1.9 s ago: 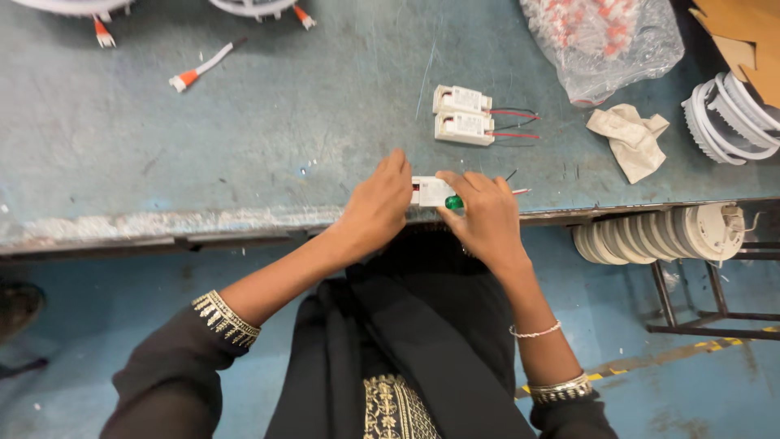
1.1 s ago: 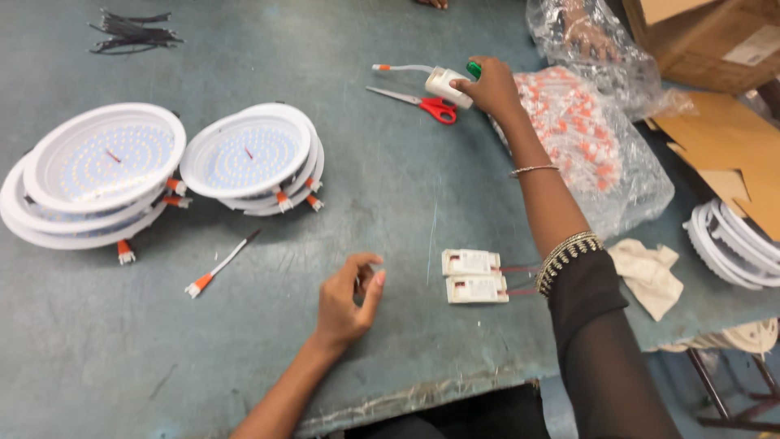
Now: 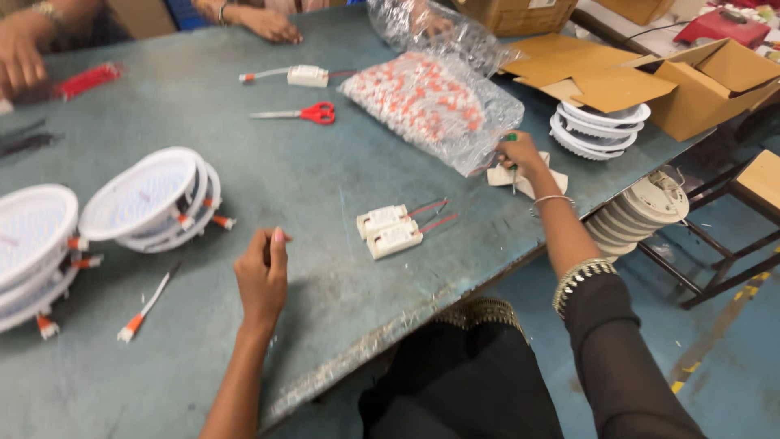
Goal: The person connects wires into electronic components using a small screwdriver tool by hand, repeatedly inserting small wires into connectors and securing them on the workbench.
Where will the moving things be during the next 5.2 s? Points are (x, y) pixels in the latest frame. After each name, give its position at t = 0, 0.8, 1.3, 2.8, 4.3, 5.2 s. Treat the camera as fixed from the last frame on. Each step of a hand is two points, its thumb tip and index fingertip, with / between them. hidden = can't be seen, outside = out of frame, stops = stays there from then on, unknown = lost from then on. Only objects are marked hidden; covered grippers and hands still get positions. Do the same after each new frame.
green-handled screwdriver: (511, 139) (500, 166) (494, 182) (398, 271) (418, 242) (444, 262)
white LED driver box: (395, 239) (395, 239) (395, 239) (395, 239) (396, 246) (406, 275)
white wire with orange connector: hidden hidden (480, 186) (336, 330) (316, 311) (351, 296)
left hand: (279, 232)/(285, 242) (284, 243)/(303, 259) (288, 246)/(306, 255) (359, 281)/(364, 281) (348, 270)/(352, 274) (381, 281)/(378, 280)
right hand: (489, 140)/(481, 128) (481, 141)/(490, 135) (480, 183)/(487, 195) (365, 267)/(365, 271) (396, 243)/(402, 230) (417, 254)/(419, 255)

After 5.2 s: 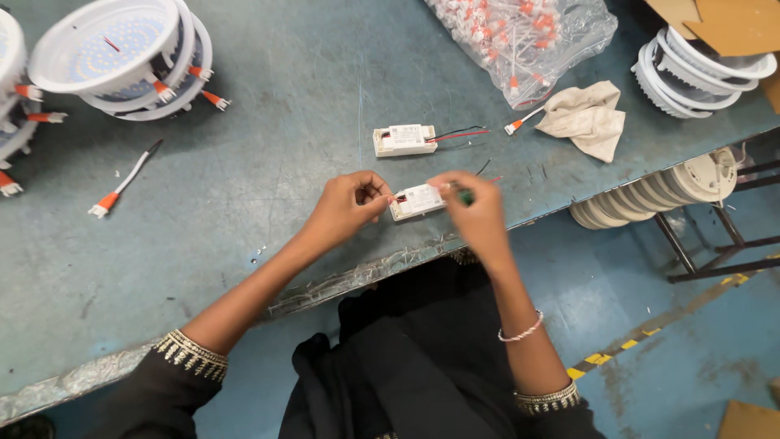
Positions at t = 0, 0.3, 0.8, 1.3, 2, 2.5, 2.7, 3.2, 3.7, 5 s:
green-handled screwdriver: (464, 196) (485, 185) (449, 188) (443, 189) (444, 190) (444, 191) (446, 189) (449, 187) (460, 193) hidden
white LED driver box: (418, 201) (419, 204) (419, 204) (419, 204) (419, 204) (419, 204) (419, 204) (419, 204) (422, 216) (420, 218)
left hand: (387, 200)/(385, 199) (390, 202)/(385, 199) (394, 206)/(390, 200) (399, 214)/(394, 208) (400, 213)/(392, 207) (403, 215)/(394, 209) (405, 214)/(397, 209) (405, 208)/(400, 204) (401, 209)/(408, 201) (403, 211)/(398, 205)
right hand: (437, 181)/(438, 182) (538, 144)/(504, 191) (474, 150)/(464, 197) (463, 154)/(458, 198) unknown

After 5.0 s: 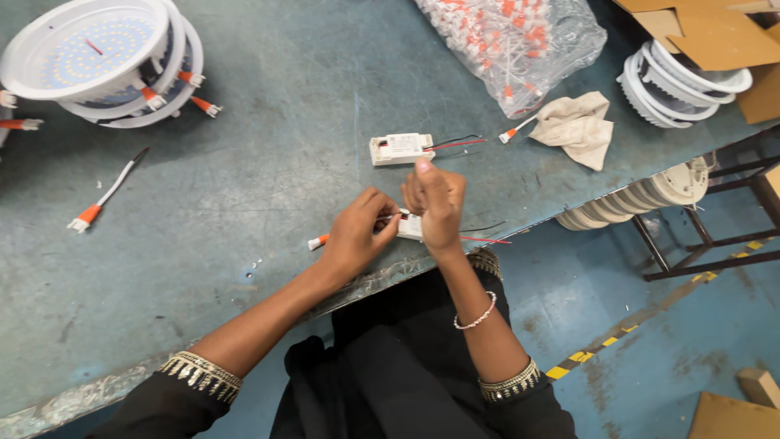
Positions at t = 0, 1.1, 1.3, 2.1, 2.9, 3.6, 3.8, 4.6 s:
white wire with orange connector: (346, 232) (336, 227) (336, 220) (337, 228) (351, 246) stops
right hand: (428, 162)/(431, 205) (417, 153)/(421, 192) (422, 151)/(424, 194) (428, 146)/(428, 187) (421, 138)/(422, 182) (430, 152)/(428, 194) (436, 153)/(432, 195) (447, 150)/(440, 191)

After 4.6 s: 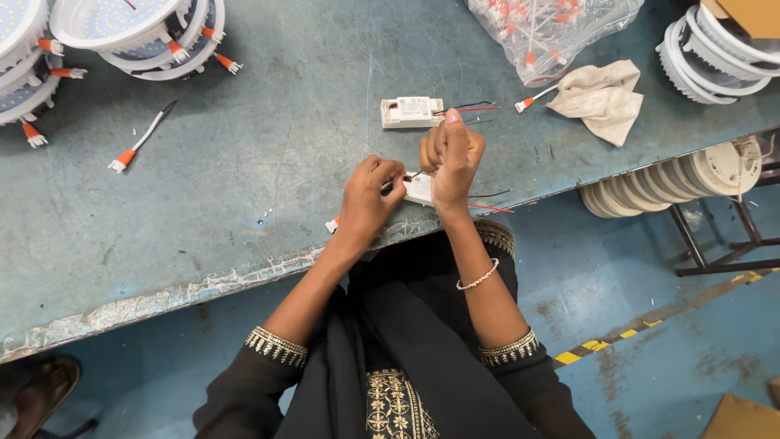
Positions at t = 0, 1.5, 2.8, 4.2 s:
white wire with orange connector: (361, 205) (334, 186) (345, 191) (340, 177)
left hand: (400, 180)/(400, 170) (391, 175)/(385, 168) (397, 172)/(394, 165) (388, 172)/(384, 172)
right hand: (458, 115)/(450, 158) (431, 113)/(424, 156) (451, 115)/(444, 156) (448, 117)/(438, 157)

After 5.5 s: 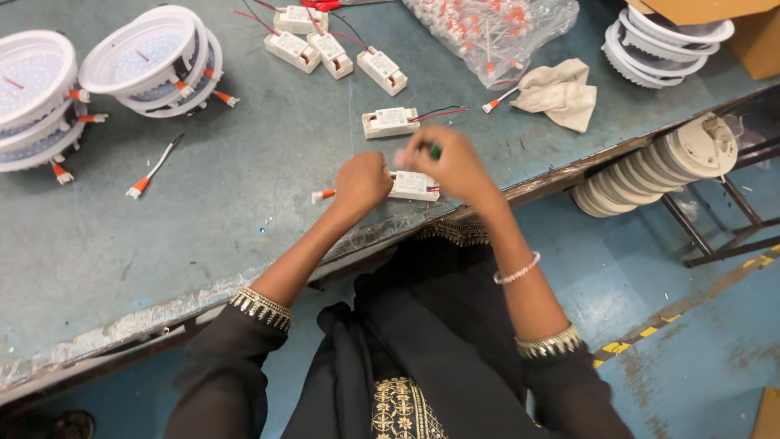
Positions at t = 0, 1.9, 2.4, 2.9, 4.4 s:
green-handled screwdriver: (433, 151) hidden hidden (363, 67) (445, 145)
white LED driver box: (413, 185) outside outside outside hidden
white LED driver box: (391, 122) (391, 122) (391, 122) hidden (430, 141)
white LED driver box: (300, 19) (300, 19) (289, 23) (320, 122) (316, 131)
white LED driver box: (292, 51) (292, 51) (297, 57) (336, 159) (332, 163)
white LED driver box: (330, 54) (330, 54) (343, 73) (373, 140) (388, 131)
white LED driver box: (383, 71) (383, 71) (383, 71) (406, 147) (413, 141)
white wire with orange connector: (340, 191) outside outside hidden hidden
left hand: (383, 170)/(380, 171) (309, 105)/(314, 108) (338, 116)/(336, 120) (325, 106)/(315, 97) (433, 145)/(391, 103)

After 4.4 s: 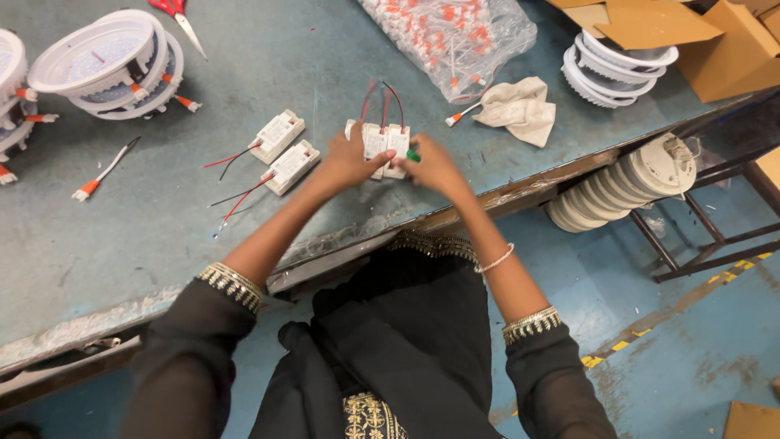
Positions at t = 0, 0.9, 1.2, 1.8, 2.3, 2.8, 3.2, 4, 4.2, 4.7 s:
green-handled screwdriver: (413, 155) (498, 92) (559, 199) (419, 282) (416, 256) (439, 238) (498, 257) (424, 259) (373, 261) (389, 266)
white LED driver box: (396, 150) (375, 194) stops
white LED driver box: (355, 139) (364, 154) stops
white LED driver box: (375, 149) (368, 173) stops
white wire with orange connector: hidden (478, 86) (509, 158) (360, 284) (378, 263) (398, 249) (456, 259) (371, 271) (322, 279) (333, 276)
left hand: (400, 154)/(360, 112) (354, 197)/(333, 143) (350, 265)/(358, 254) (368, 275)/(375, 263) (381, 266)/(385, 266) (392, 251)/(399, 250) (453, 263)/(456, 262) (383, 251)/(390, 252) (333, 253)/(338, 258) (351, 249)/(358, 256)
right hand: (391, 160)/(404, 149) (485, 93)/(498, 83) (539, 192)/(536, 193) (395, 285)/(390, 275) (391, 258)/(387, 253) (419, 234)/(410, 234) (477, 251)/(474, 245) (406, 255)/(407, 261) (354, 256)/(357, 260) (361, 253)/(366, 251)

